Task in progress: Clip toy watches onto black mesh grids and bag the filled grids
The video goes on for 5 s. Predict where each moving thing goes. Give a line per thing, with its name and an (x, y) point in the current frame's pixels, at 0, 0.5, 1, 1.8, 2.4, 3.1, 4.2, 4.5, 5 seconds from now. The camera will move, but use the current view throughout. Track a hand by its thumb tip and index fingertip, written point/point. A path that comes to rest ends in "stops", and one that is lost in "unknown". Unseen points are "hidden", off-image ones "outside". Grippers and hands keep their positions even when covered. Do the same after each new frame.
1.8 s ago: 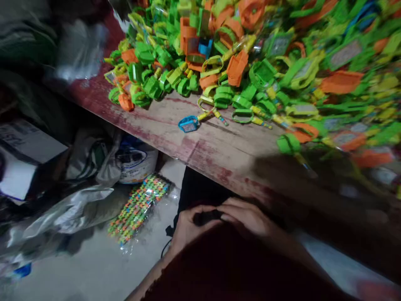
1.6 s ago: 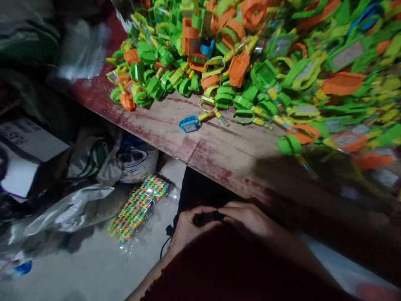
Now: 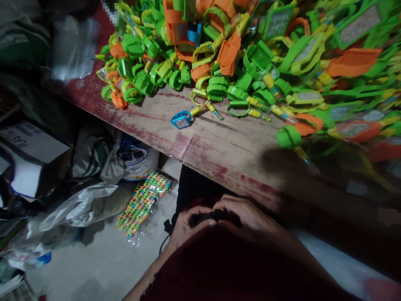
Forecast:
right hand: (217, 223)/(214, 217) (220, 223)/(222, 220) (224, 226)/(220, 220) (227, 214)/(218, 206) (229, 213)/(223, 210) (231, 211)/(222, 205) (226, 222)/(226, 220) (223, 218)/(225, 220) (219, 218)/(224, 221)

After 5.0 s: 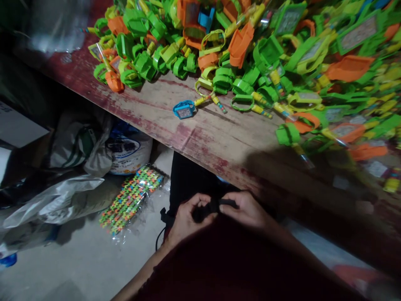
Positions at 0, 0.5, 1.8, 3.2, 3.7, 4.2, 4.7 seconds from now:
left hand: (212, 214)/(212, 208) (209, 214)/(211, 206) (208, 210)/(211, 207) (211, 206)/(212, 204) (212, 205)/(214, 203) (216, 208)/(217, 205) (215, 210)/(215, 205)
right hand: (218, 210)/(223, 214) (221, 208)/(223, 214) (224, 204)/(217, 197) (221, 201)/(220, 211) (218, 197)/(215, 203) (219, 201)/(212, 204) (217, 203)/(209, 198)

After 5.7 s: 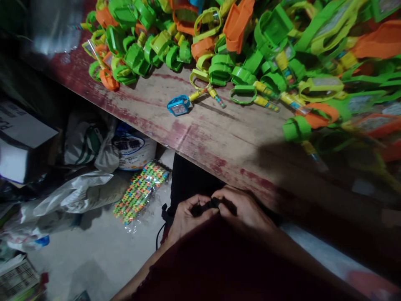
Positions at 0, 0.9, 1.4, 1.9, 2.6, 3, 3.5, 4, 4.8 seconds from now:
black strap with buckle: (212, 203) (211, 204) (210, 205) (209, 210) (212, 210) (214, 216) (218, 217) (217, 223) (223, 215)
left hand: (213, 210)/(211, 207) (216, 210)/(212, 209) (210, 211)/(212, 209) (212, 214)/(214, 209) (214, 216)/(215, 211) (216, 222)/(216, 214) (219, 223)/(219, 220) (223, 230)/(218, 227) (221, 221)/(216, 223)
right hand: (222, 204)/(214, 203) (222, 198)/(216, 202) (218, 201)/(206, 200) (219, 207)/(213, 206) (223, 205)/(226, 208) (226, 210)/(237, 221) (228, 215)/(242, 225) (228, 218)/(237, 230) (234, 201)/(228, 208)

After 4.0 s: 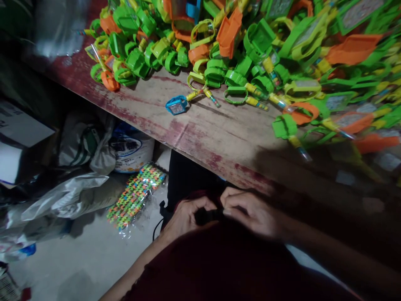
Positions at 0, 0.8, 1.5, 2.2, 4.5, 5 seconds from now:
black strap with buckle: (213, 215) (219, 207) (209, 200) (202, 199) (150, 217) (184, 217)
left hand: (219, 221)/(214, 219) (217, 214)/(212, 216) (190, 183)/(200, 181) unknown
right hand: (223, 209)/(232, 220) (229, 193)/(224, 202) (217, 193)/(215, 195) (201, 201)/(201, 204) (289, 157)/(277, 177) (210, 168)/(207, 180)

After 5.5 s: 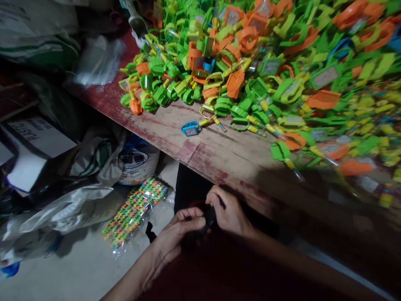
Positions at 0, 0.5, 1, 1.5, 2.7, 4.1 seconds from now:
black strap with buckle: (205, 223) (207, 217) (225, 212) (225, 213) (231, 207) (224, 214)
left hand: (207, 222)/(202, 218) (206, 221)/(202, 221) (226, 217)/(224, 208) (223, 215)/(220, 209) (228, 212)/(223, 207) (219, 215)/(219, 214)
right hand: (211, 194)/(210, 207) (214, 190)/(211, 202) (211, 186)/(217, 196) (224, 207)/(228, 206) (222, 195)/(224, 198) (230, 202)/(229, 210)

